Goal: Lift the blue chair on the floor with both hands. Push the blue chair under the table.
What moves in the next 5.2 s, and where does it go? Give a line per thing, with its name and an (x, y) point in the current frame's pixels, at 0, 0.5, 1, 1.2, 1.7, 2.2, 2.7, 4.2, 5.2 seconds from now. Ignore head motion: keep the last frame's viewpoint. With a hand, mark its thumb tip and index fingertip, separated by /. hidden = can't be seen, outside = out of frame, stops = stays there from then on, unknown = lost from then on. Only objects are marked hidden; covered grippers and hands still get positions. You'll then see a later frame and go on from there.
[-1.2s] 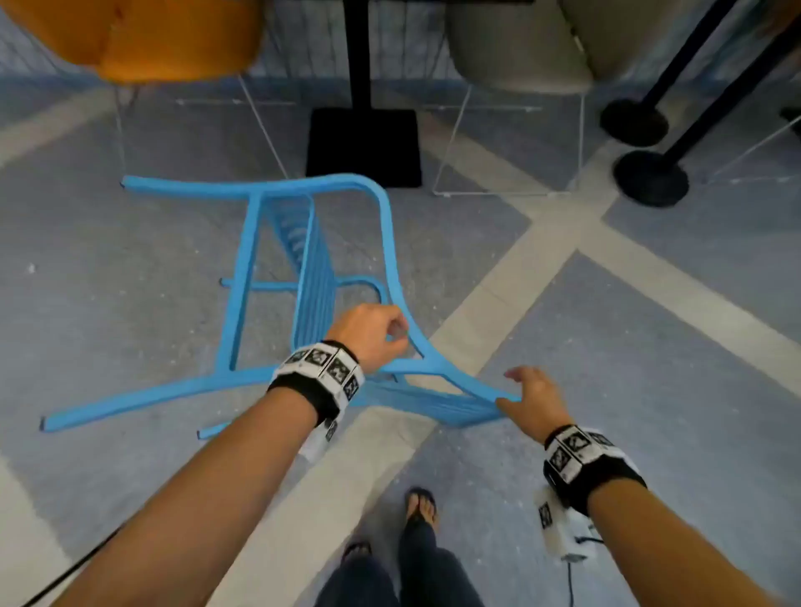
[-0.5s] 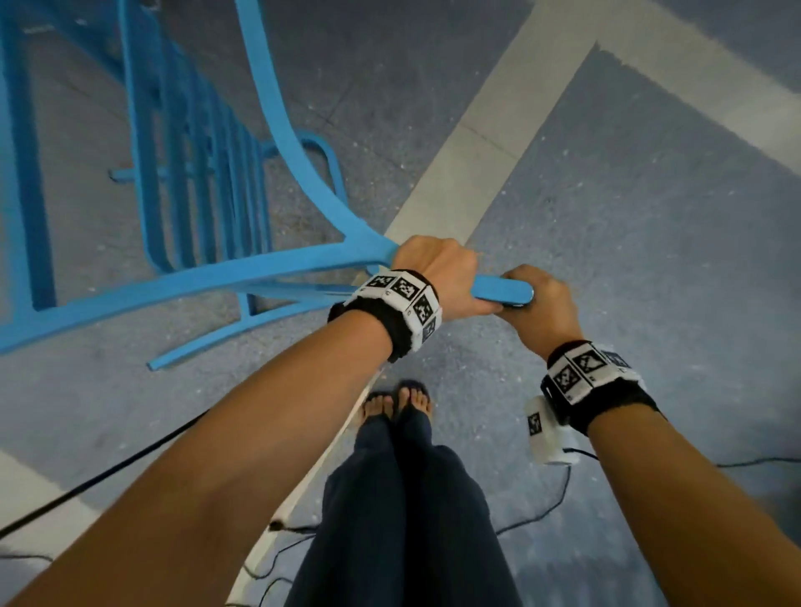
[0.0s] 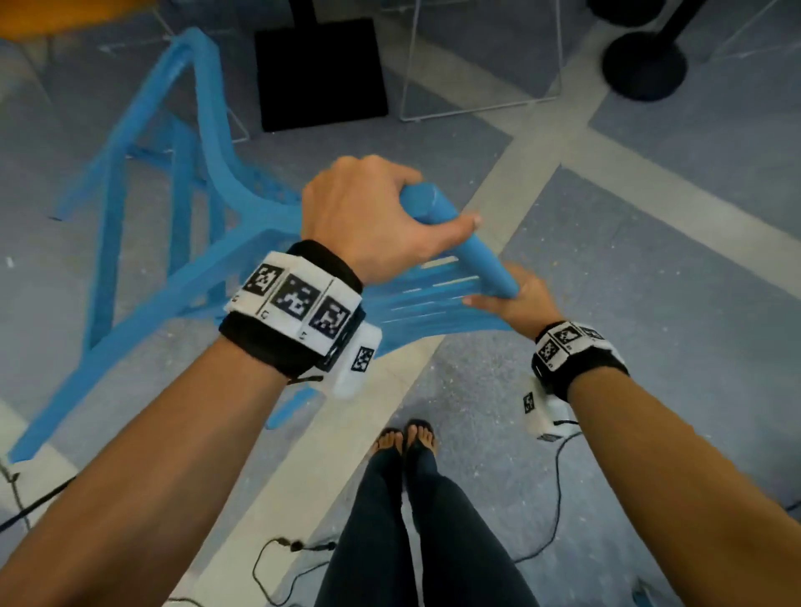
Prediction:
blue slatted chair: (244, 250) (230, 338) (252, 372) (265, 384) (287, 407) (274, 312) (212, 115) outside outside
left hand: (484, 217)/(402, 237) outside outside (45, 466)/(62, 481) (179, 464)/(192, 468) (159, 375)/(169, 384) (122, 156)/(136, 184) (108, 14)/(113, 48) (124, 7)/(125, 39)
right hand: (457, 304)/(483, 291) (392, 329)/(462, 321) (302, 446)/(355, 435) (316, 479)/(356, 478) (377, 461)/(432, 472) (387, 342)/(415, 377) (320, 127)/(348, 172) outside/(354, 28) outside/(363, 29)

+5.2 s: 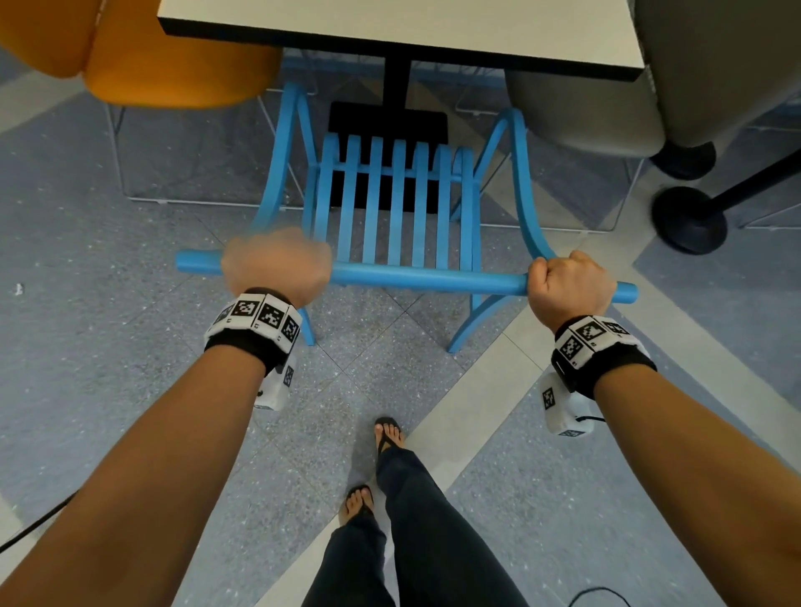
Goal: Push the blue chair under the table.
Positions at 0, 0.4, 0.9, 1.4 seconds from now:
blue slatted chair: (394, 219) (392, 219) (396, 213) (391, 242)
left hand: (314, 237)/(304, 265) (306, 248)/(295, 276) (308, 242)/(298, 266) (312, 262)/(292, 252)
right hand: (545, 259)/(548, 294) (543, 262)/(544, 298) (539, 255)/(541, 292) (525, 264)/(532, 274)

